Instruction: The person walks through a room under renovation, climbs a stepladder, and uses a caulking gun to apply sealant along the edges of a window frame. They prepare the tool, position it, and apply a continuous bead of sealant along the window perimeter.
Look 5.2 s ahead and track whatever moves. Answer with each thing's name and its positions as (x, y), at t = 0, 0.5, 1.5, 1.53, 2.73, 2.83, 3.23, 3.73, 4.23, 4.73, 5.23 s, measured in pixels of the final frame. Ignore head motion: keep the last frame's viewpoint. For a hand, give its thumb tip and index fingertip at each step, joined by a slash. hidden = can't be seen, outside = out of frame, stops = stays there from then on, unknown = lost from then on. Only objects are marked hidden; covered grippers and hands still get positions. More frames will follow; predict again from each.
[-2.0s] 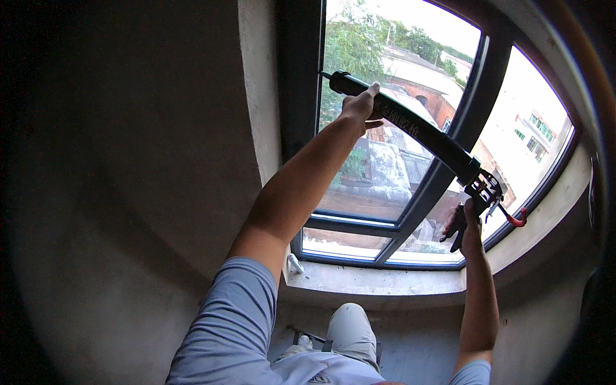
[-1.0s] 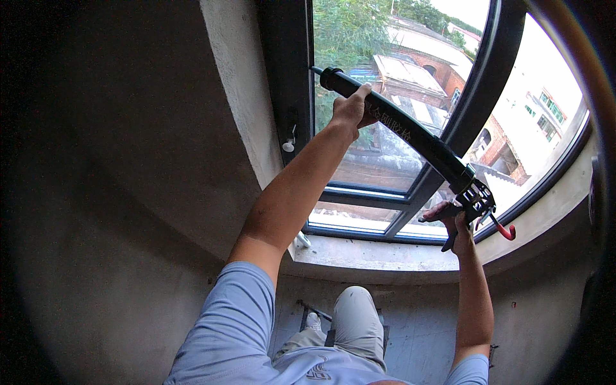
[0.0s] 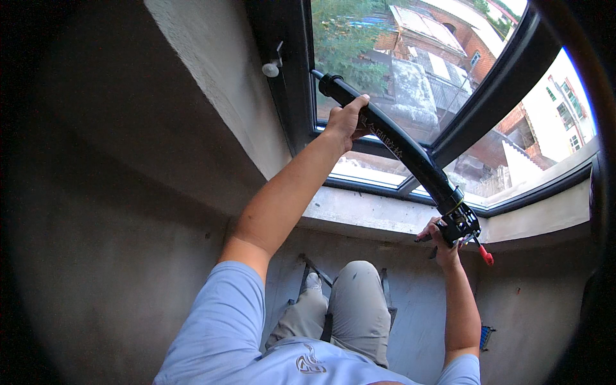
black caulking gun: (400, 146) (383, 167) (373, 192) (374, 195) (349, 134) (334, 131) (295, 174) (290, 332) (221, 370) (364, 347) (365, 339)
black cap with gray nozzle: (326, 83) (321, 111) (318, 138) (320, 140) (302, 166) (299, 168) (267, 273) (247, 340) (124, 324) (381, 280) (370, 275)
left hand: (366, 97)/(365, 108) (354, 126)/(354, 134) (351, 153)/(349, 161) (353, 154)/(351, 163) (265, 275)/(275, 280) (249, 296)/(259, 301) (270, 295)/(280, 295) (255, 328)/(277, 313) (256, 365)/(243, 363) (357, 357)/(344, 349) (357, 354)/(344, 348)
right hand: (430, 227)/(429, 229) (409, 241)/(410, 242) (397, 253)/(399, 252) (398, 253)/(400, 252) (389, 137)/(392, 170) (373, 119)/(383, 157) (320, 165)/(339, 188) (348, 351)/(334, 336) (361, 338)/(337, 293) (388, 311)/(378, 291) (399, 305)/(370, 280)

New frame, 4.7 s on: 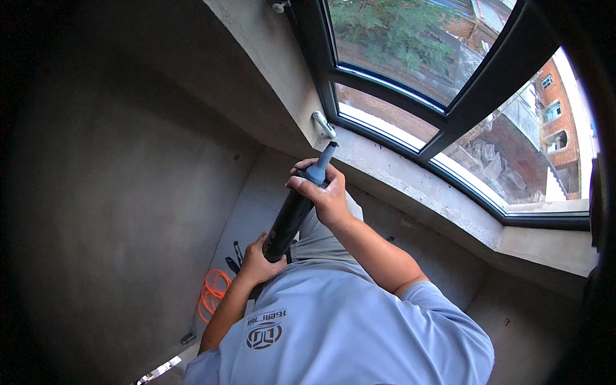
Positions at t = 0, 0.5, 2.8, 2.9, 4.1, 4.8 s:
black caulking gun: (282, 234) (286, 225) (300, 233) (299, 233) (315, 189) (305, 175)
black cap with gray nozzle: (317, 171) (305, 166) (353, 174) (354, 174) (364, 106) (401, 140)
crumpled empty sealant wrapper: hidden hidden hidden hidden (365, 129) (339, 131)
left hand: (285, 257)/(276, 241) (286, 253)/(278, 242) (296, 264)/(294, 246) (295, 263)/(292, 245) (312, 208)/(310, 196) (303, 193)/(300, 186)
right hand: (294, 183)/(298, 169) (302, 178)/(297, 159) (369, 159)/(341, 157) (368, 160)/(340, 159) (354, 98)/(356, 108) (398, 130)/(401, 140)

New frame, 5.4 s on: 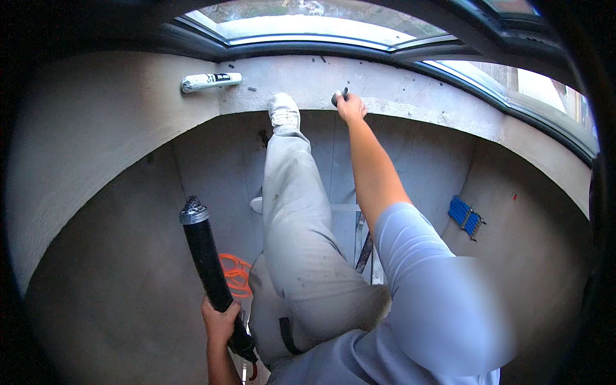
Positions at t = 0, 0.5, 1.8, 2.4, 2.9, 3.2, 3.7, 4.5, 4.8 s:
black caulking gun: (215, 284) (219, 286) outside outside outside outside outside outside outside
black cap with gray nozzle: (340, 98) (338, 86) stops
crumpled empty sealant wrapper: (193, 205) (215, 199) outside hidden outside outside outside outside (390, 161)
left hand: (237, 303)/(226, 294) (237, 306)/(225, 296) outside outside outside outside outside outside outside
right hand: (336, 95)/(344, 98) (380, 123)/(344, 119) outside/(268, 379) outside/(284, 384) unknown

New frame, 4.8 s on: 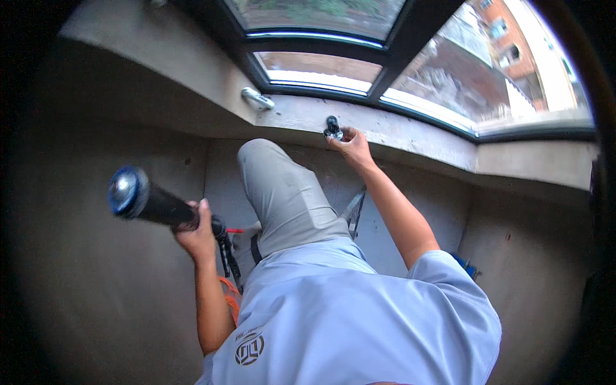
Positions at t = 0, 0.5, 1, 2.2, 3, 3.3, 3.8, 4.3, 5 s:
black caulking gun: (177, 213) (170, 226) (178, 262) (170, 250) (125, 283) (122, 281) (139, 273) (143, 217) (140, 204)
crumpled empty sealant wrapper: (334, 135) (354, 180) (361, 146) (356, 129) stops
left hand: (203, 205)/(196, 207) (185, 219)/(175, 224) (194, 260)/(178, 261) (183, 239)/(167, 243) (121, 280)/(111, 281) (110, 315)/(90, 322) (91, 305)/(58, 322) (159, 272)/(149, 245) (201, 245)/(190, 231)
right hand: (328, 141)/(336, 134) (352, 174)/(362, 173) (357, 138)/(368, 138) (331, 158)/(333, 158) (202, 243)/(199, 223) (214, 266)/(219, 250) (216, 259)/(226, 245) (208, 259)/(221, 247) (215, 254)/(224, 245)

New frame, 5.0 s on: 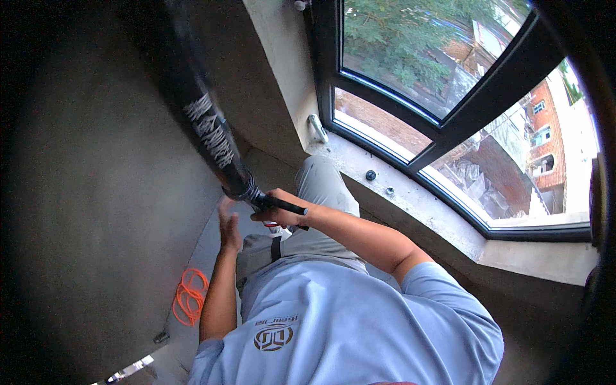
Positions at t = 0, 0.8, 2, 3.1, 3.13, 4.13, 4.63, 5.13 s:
black caulking gun: (214, 140) (155, 203) (185, 183) (218, 214) (219, 217) (238, 186) (264, 200) (269, 164)
white sealant sausage pack: (318, 129) (318, 129) (318, 129) (315, 129) (315, 130) (324, 107) (285, 157) (272, 154)
left hand: (235, 212)/(228, 197) (199, 217)/(183, 197) (223, 207)/(205, 189) (225, 208)/(222, 206) (226, 210)/(223, 208) (233, 186)/(226, 181) (265, 208)/(260, 202) (276, 174)/(268, 161)
right hand: (255, 219)/(265, 217) (245, 244)/(245, 222) (170, 206)/(170, 176) (303, 134)/(307, 124) (303, 133)/(306, 123) (313, 85)/(314, 87) (274, 135)/(252, 136) (287, 130)/(295, 84)

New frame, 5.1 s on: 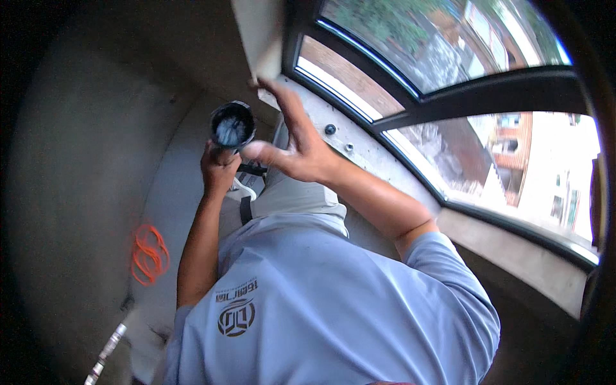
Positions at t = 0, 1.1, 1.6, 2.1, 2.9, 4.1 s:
black caulking gun: (227, 144) (225, 142) (227, 124) (224, 127) (258, 178) (237, 158)
black cap with gray nozzle: (330, 129) (330, 129) (330, 132) (337, 121) (273, 221) (236, 167)
left hand: (236, 156)/(226, 141) (241, 146)/(237, 136) (242, 131)/(239, 120) (242, 129)/(236, 119) (267, 193)/(256, 183) (246, 183)/(238, 165)
right hand: (247, 159)/(261, 75) (327, 135)/(337, 133) (328, 128)/(332, 129) (339, 120)/(345, 116) (287, 261)/(265, 239) (236, 226)/(192, 145)

